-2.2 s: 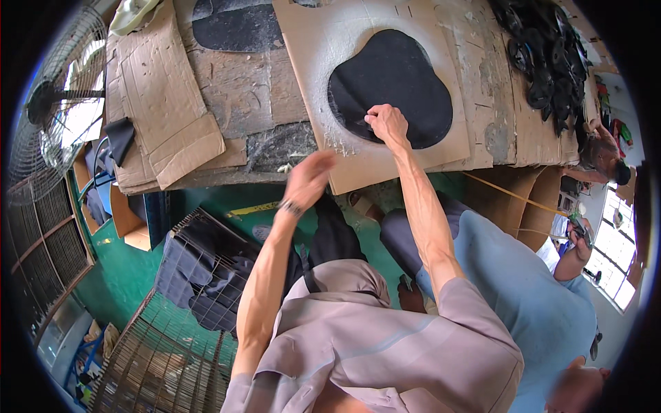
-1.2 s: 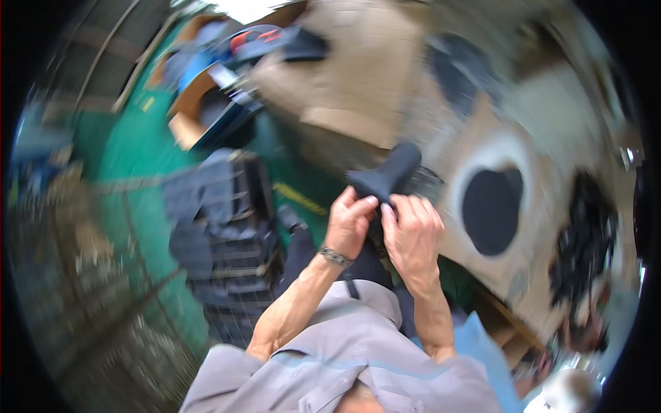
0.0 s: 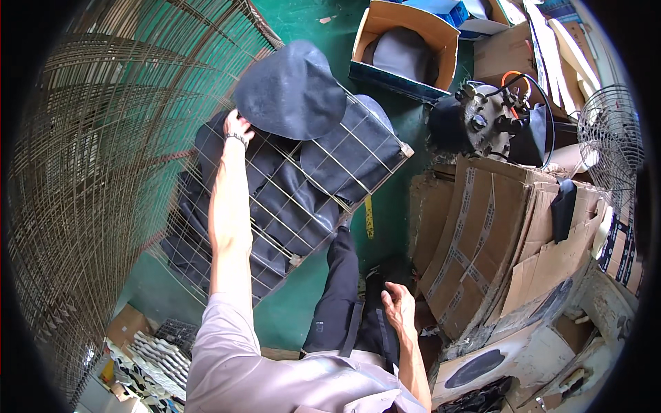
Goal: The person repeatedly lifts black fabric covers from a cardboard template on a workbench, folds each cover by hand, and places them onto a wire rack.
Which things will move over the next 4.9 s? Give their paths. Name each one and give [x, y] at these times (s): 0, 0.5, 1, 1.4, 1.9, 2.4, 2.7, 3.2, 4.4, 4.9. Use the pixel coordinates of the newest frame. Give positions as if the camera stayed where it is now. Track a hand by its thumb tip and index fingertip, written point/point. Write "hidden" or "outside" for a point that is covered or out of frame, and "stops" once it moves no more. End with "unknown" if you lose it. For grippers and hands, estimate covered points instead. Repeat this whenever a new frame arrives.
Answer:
black fabric cover: [475, 369] [475, 369] [475, 369] [475, 369] [475, 369] [475, 369] [480, 365] [484, 364] [328, 292] [205, 159]
left hand: [237, 110]/[241, 114] [339, 253]/[336, 241] [424, 279]/[423, 263] [463, 332]/[464, 322] [461, 358]/[462, 353] [464, 361]/[464, 361] [465, 357]/[466, 357] [465, 353]/[471, 342] [310, 294]/[314, 278] [197, 191]/[197, 179]
right hand: [385, 293]/[389, 283] [406, 316]/[413, 305] [432, 344]/[437, 340] [449, 356]/[450, 353] [467, 361]/[470, 363] [466, 357]/[468, 359] [465, 357]/[467, 357] [488, 364]/[488, 364] [376, 343]/[387, 328] [374, 303]/[376, 289]

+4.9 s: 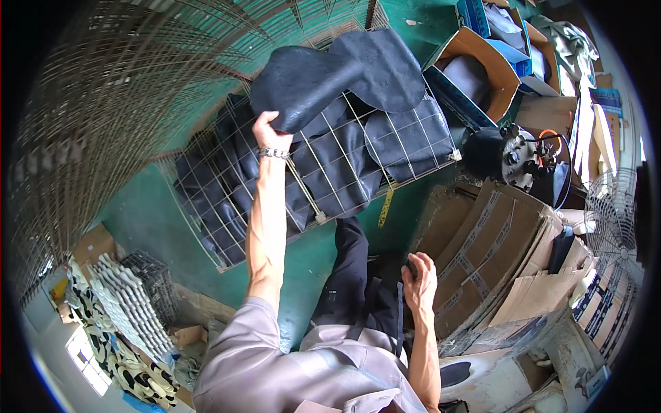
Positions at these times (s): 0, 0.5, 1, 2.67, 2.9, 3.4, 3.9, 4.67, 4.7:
black fabric cover: [299, 85] [284, 107] [291, 103] stops
black fabric cover: [452, 374] [452, 374] [452, 374] [450, 374] [464, 386] [489, 386] [349, 295] [202, 143] [209, 140]
left hand: [275, 110]/[277, 101] [260, 144]/[253, 159] [331, 214]/[332, 201] [438, 364]/[440, 364] [442, 360]/[444, 352] [483, 377]/[483, 373] [336, 312]/[341, 299] [199, 175]/[202, 164] [201, 176]/[207, 165]
right hand: [406, 270]/[412, 257] [390, 270]/[395, 257] [403, 310]/[409, 299] [440, 364]/[440, 364] [461, 392]/[458, 392] [476, 393]/[477, 395] [381, 344]/[388, 327] [348, 293]/[351, 280] [346, 292]/[349, 280]

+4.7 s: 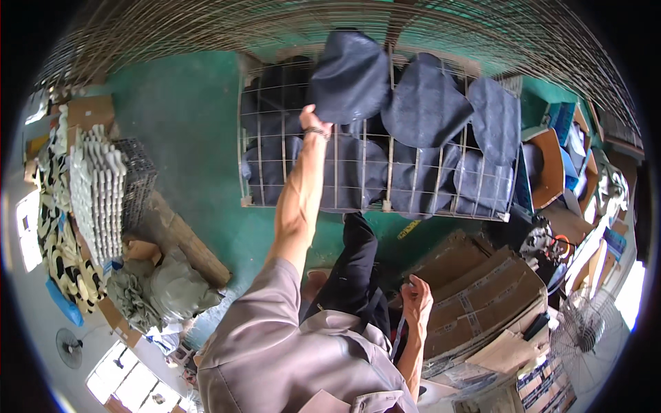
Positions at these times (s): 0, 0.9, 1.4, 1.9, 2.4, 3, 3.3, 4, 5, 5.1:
black fabric cover: [399, 394] [399, 394] [399, 394] [399, 394] [402, 397] [445, 404] [439, 323] [249, 112] [278, 98] [278, 98]
left hand: [312, 101]/[321, 96] [384, 237]/[383, 239] [425, 275]/[426, 266] [423, 369]/[425, 362] [405, 385]/[409, 379] [447, 395]/[448, 389] [411, 323]/[416, 317] [234, 116]/[234, 106] [296, 154]/[280, 146] [314, 173]/[297, 160]
right hand: [405, 287]/[412, 277] [419, 337]/[422, 336] [410, 370]/[409, 368] [409, 385]/[407, 388] [404, 398]/[402, 397] [435, 412]/[439, 412] [421, 353]/[429, 350] [354, 247]/[357, 232] [375, 285]/[380, 276] [378, 293]/[383, 284]

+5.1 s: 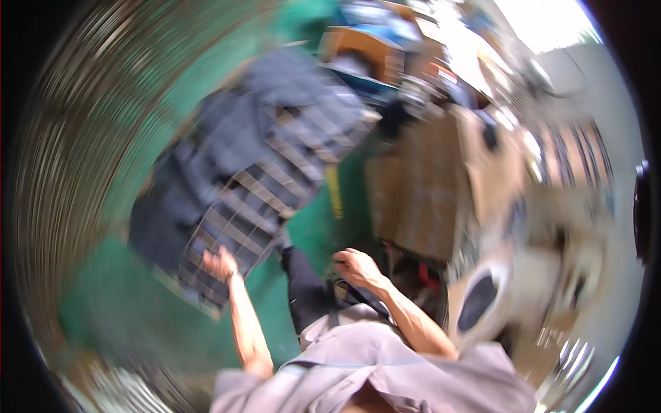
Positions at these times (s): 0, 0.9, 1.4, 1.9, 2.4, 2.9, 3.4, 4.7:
black fabric cover: [477, 301] [477, 301] [477, 301] [483, 300] [517, 272] [345, 231] [225, 274] [209, 274]
left hand: [221, 246]/[204, 251] [410, 235]/[404, 226] [454, 275]/[449, 268] [474, 296]/[473, 290] [511, 268]/[509, 270] [346, 270]/[345, 253] [209, 311]/[196, 296] [238, 280]/[220, 296]
right hand: [339, 267]/[337, 258] [443, 285]/[442, 283] [472, 291]/[476, 293] [489, 302]/[489, 302] [516, 288]/[519, 285] [402, 277]/[398, 266] [249, 249]/[243, 243] [335, 253]/[339, 238]

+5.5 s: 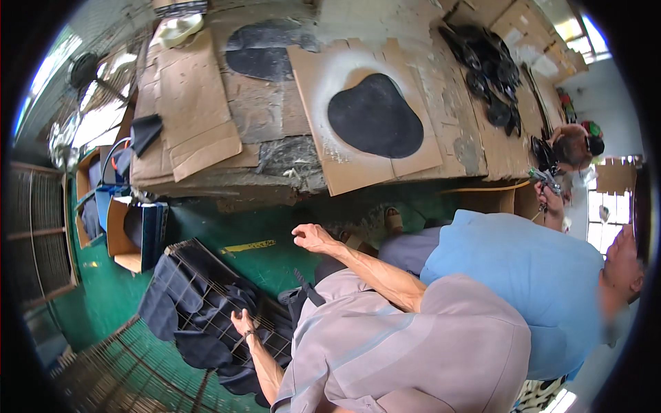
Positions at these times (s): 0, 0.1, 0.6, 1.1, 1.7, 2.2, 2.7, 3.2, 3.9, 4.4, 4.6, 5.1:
black fabric cover: [375, 118] [375, 118] [375, 118] [376, 113] [371, 61] [204, 249] [238, 396] [269, 347] [274, 342] [282, 339] [272, 351] [267, 354]
left hand: [244, 308]/[233, 310] [238, 298]/[225, 297] [284, 230]/[277, 224] [337, 153]/[337, 157] [378, 61]/[374, 58] [205, 271]/[199, 265] [239, 394]/[235, 392] [295, 351]/[300, 348] [299, 338]/[304, 347] [313, 346]/[314, 344] [291, 354]/[294, 355] [208, 344]/[207, 349]
right hand: [296, 240]/[295, 232] [298, 234]/[297, 227] [353, 141]/[363, 133] [367, 131]/[371, 132] [394, 74]/[396, 70] [227, 264]/[217, 251] [236, 389]/[228, 388] [272, 356]/[265, 355] [271, 309]/[267, 303] [269, 303]/[267, 295] [251, 292]/[250, 285] [205, 242]/[211, 237]

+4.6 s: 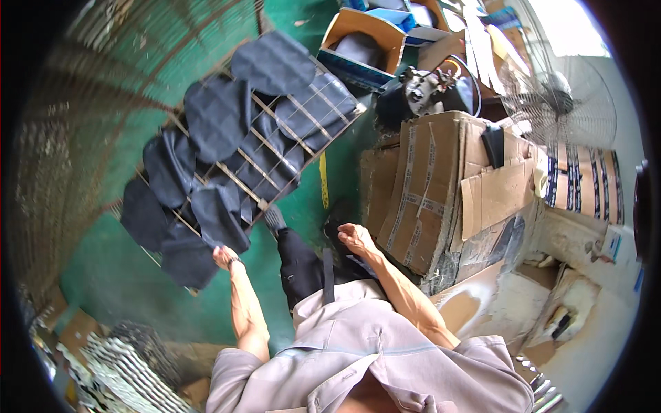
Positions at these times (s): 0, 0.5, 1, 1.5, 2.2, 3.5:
stack of black fabric covers: [357, 50] [357, 50] [357, 50] [357, 50] [357, 50] [357, 64]
left hand: [220, 244]/[217, 246] [268, 166]/[256, 159] unknown
right hand: [339, 234]/[340, 229] [395, 190]/[393, 191] [417, 142]/[414, 142] [385, 89]/[383, 97] [387, 86]/[382, 92] [379, 82]/[381, 80]

